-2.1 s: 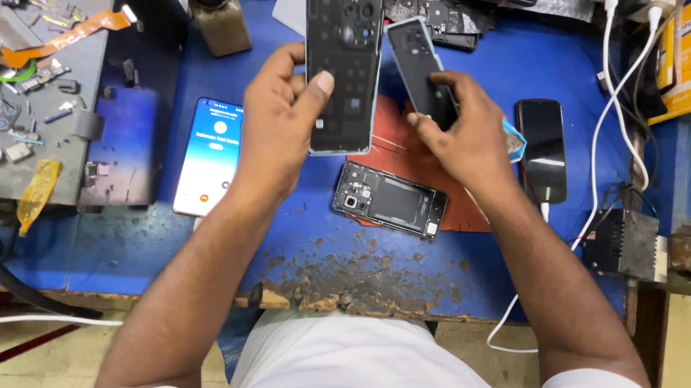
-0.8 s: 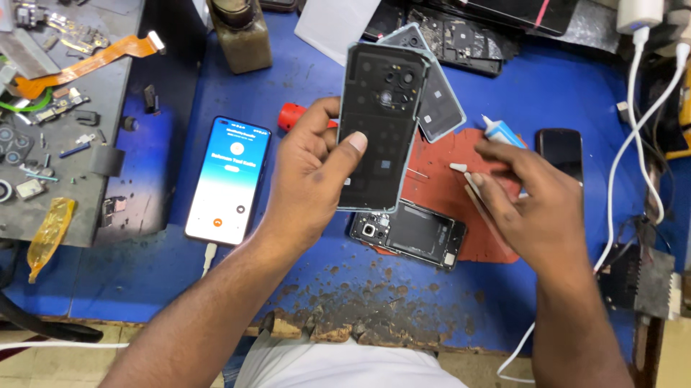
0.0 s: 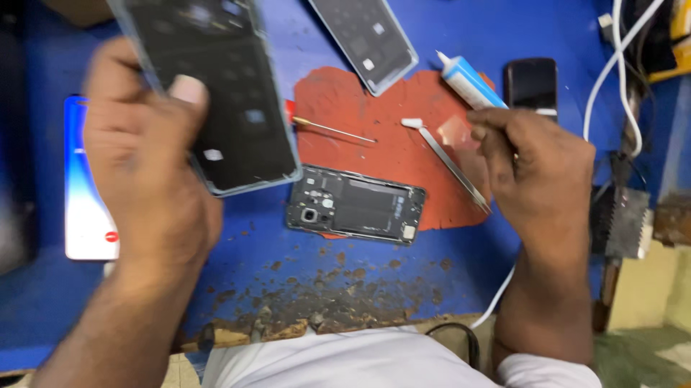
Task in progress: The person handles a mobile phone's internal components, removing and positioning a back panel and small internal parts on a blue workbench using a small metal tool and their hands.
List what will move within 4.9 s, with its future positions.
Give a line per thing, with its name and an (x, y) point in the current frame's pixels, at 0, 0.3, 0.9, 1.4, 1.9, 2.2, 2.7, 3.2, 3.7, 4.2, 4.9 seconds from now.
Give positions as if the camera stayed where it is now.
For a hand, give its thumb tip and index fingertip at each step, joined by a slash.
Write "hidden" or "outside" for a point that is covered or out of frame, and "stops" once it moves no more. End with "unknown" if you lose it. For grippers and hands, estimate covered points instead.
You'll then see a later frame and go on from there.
cracked light-blue phone back panel with black lining: (214, 67) (214, 77) (256, 93) (269, 114) (272, 121) (232, 129) (265, 110) (272, 139) hidden hidden outside
blue and white glue tube: (471, 85) (471, 85) (471, 85) (462, 77) (390, 107) (313, 261) stops
left hand: (203, 86)/(186, 69) (199, 92)/(191, 99) (244, 108)/(239, 72) (259, 124)/(199, 25) (258, 122)/(267, 90) (233, 132)/outside (240, 88)/(206, 18) (226, 73)/(213, 16) (251, 76)/(241, 23) (282, 84)/(274, 13) (297, 18)/outside
right hand: (483, 122)/(485, 114) (544, 95)/(545, 97) (565, 105)/(570, 103) (458, 113)/(467, 73) (468, 88)/(480, 77) (482, 96)/(484, 88) unknown

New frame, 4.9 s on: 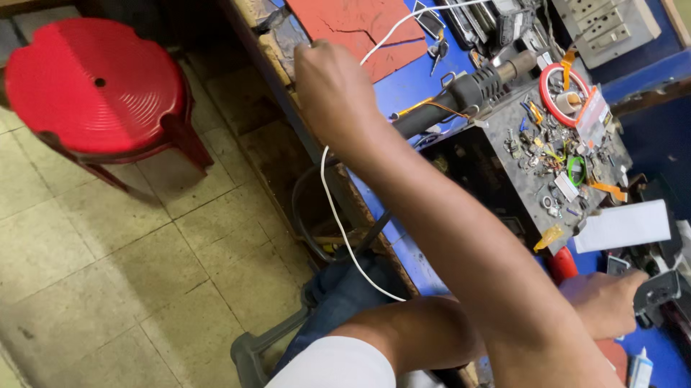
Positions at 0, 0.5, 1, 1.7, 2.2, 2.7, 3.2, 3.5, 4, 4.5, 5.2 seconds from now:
cracked light-blue phone back panel with black lining: (646, 299) (648, 297) (646, 296) (633, 298) (573, 330) (571, 334) (555, 334) (558, 326) stops
small flat metal blade: hidden hidden (309, 63) hidden hidden (580, 365) (555, 365) (541, 358) (535, 353) (530, 351) (528, 353)
left hand: (622, 306)/(629, 288) (635, 314)/(644, 287) (628, 310)/(639, 290) (626, 301)/(631, 277) (580, 323)/(580, 295) (577, 330)/(579, 306) (557, 331)/(561, 307) (559, 323)/(563, 298) stops
right hand: (318, 81)/(312, 73) (313, 76)/(301, 63) (323, 71)/(329, 57) (323, 56)/(341, 45) outside (581, 373)/(585, 366) (557, 369)/(560, 366) (543, 364)/(546, 358) (536, 359)/(538, 357) (532, 356)/(533, 354) (529, 358)/(531, 355)

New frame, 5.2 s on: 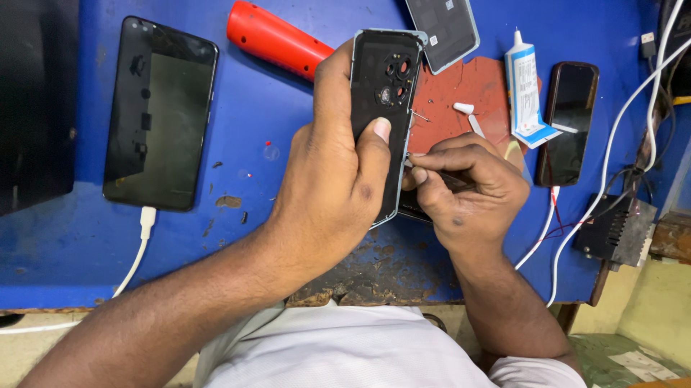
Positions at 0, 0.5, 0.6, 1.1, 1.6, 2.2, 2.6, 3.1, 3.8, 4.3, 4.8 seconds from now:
cracked light-blue phone back panel with black lining: (382, 127) (397, 141) (402, 147) (408, 175) (412, 178) (411, 182) (412, 181) (403, 204) (393, 215) (392, 213) (403, 206)
small flat metal blade: (410, 162) (465, 142) (480, 134) (486, 128) (484, 127) (477, 132) (475, 134) (479, 134) (446, 147) (443, 148) (456, 153)
left hand: (378, 124)/(353, 40) (394, 134)/(402, 66) (403, 142)/(417, 81) (405, 170)/(428, 123) (407, 176)/(430, 121) (404, 177)/(427, 132) (406, 176)/(428, 133) (417, 193)/(432, 167) (413, 200)/(409, 186) (413, 197)/(412, 185) (417, 198)/(429, 184)
right hand: (420, 165)/(423, 157) (476, 148)/(478, 140) (491, 144)/(493, 138) (497, 133)/(497, 131) (497, 132)/(497, 128) (487, 132)/(487, 130) (490, 136)/(488, 134) (489, 139)/(492, 130) (458, 152)/(463, 143) (459, 150)/(462, 143) (474, 156)/(480, 147)

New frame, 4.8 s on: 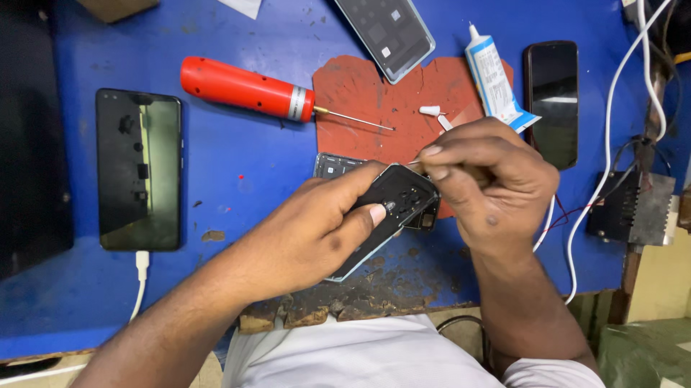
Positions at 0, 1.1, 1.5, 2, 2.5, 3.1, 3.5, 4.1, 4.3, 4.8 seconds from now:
cracked light-blue phone back panel with black lining: (373, 221) (289, 136) (293, 135) (291, 133) (315, 141) (348, 144) (333, 186) (336, 178) (319, 159) (149, 80)
small flat metal blade: (416, 162) (397, 142) hidden hidden hidden (393, 157) (458, 109) (461, 109) (488, 97) (399, 140)
left hand: (383, 212)/(398, 195) (348, 147)/(377, 46) (335, 128)/(385, 68) (330, 131)/(385, 67) (357, 159)/(382, 52) (365, 170)/(374, 44) (349, 144)/(382, 101) (346, 134)/(370, 113) (314, 108)/(332, 76) (56, 16)/outside
right hand: (434, 162)/(438, 153) (413, 149)/(402, 139) (403, 150)/(399, 147) (401, 156)/(396, 148) (398, 161)/(395, 159) (412, 150)/(404, 139) (466, 124)/(480, 96) (475, 121)/(486, 106) (492, 107)/(496, 107) (386, 227)/(395, 144)

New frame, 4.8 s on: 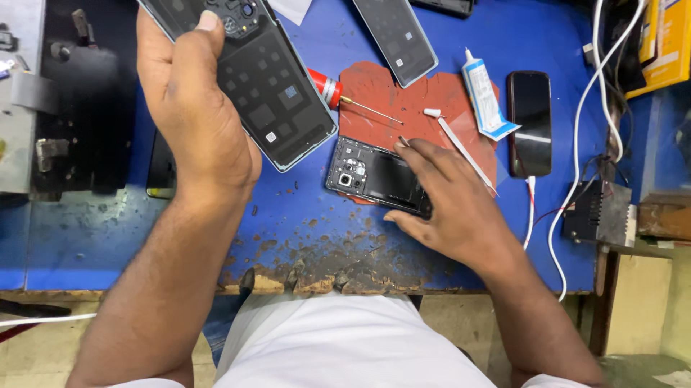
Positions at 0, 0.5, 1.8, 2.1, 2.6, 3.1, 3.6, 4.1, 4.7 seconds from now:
cracked light-blue phone back panel with black lining: (248, 67) (224, 58) (362, 146) (365, 149) (361, 136) (362, 134) (366, 170) (357, 166) (357, 173)
opened phone body with exposed internals: (381, 179) (379, 182) (459, 1) (459, 9) (459, 9) hidden hidden hidden hidden
small flat metal blade: (404, 141) hidden hidden hidden (471, 157) (456, 174) (450, 180) (425, 184) (419, 181)
left hand: (210, 23)/(209, 2) (184, 10)/outside (351, 122)/(359, 98) (352, 126)/(356, 104) (344, 121)/(345, 83) (345, 123)/(345, 89) (343, 144)/(328, 111) (381, 216)/(399, 184) (387, 209)/(397, 186)
right hand: (392, 217)/(401, 142) (390, 221)/(405, 145) (458, 45)/outside (485, 28)/outside (487, 158)/(490, 146) (460, 183)/(461, 170) (453, 189)/(455, 178) (431, 191)/(435, 182) (426, 185)/(427, 175)

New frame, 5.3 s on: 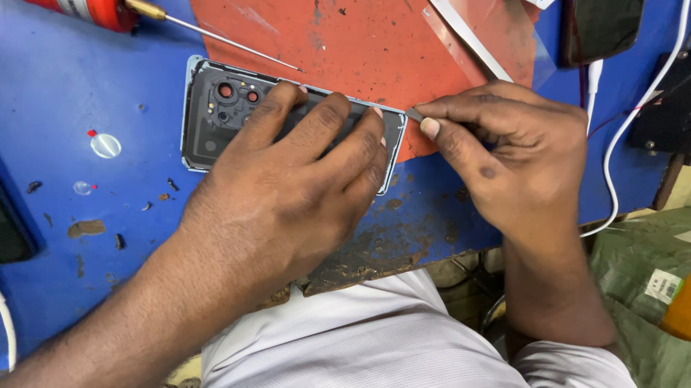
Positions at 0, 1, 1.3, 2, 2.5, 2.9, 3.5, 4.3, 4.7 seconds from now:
cracked light-blue phone back panel with black lining: (294, 125) (296, 124) (295, 124) (307, 127) (315, 144) (339, 143) (320, 93) (190, 66) (182, 70)
small flat metal blade: (415, 114) (419, 115) (423, 112) (433, 144) (411, 138) hidden hidden (293, 224) (271, 220)
left hand: (350, 198)/(377, 136) (352, 192)/(376, 136) (348, 191)/(375, 133) (346, 188)/(363, 148) (355, 167)/(365, 146) (286, 75)/(285, 7) (339, 112)/outside outside outside
right hand: (433, 118)/(429, 100) (438, 117)/(439, 101) (438, 116)/(443, 99) (443, 141)/(454, 132) (410, 172)/(418, 149) (445, 160)/(448, 144) (359, 211)/(363, 217) (313, 243)/(310, 213) (297, 237)/(293, 220)

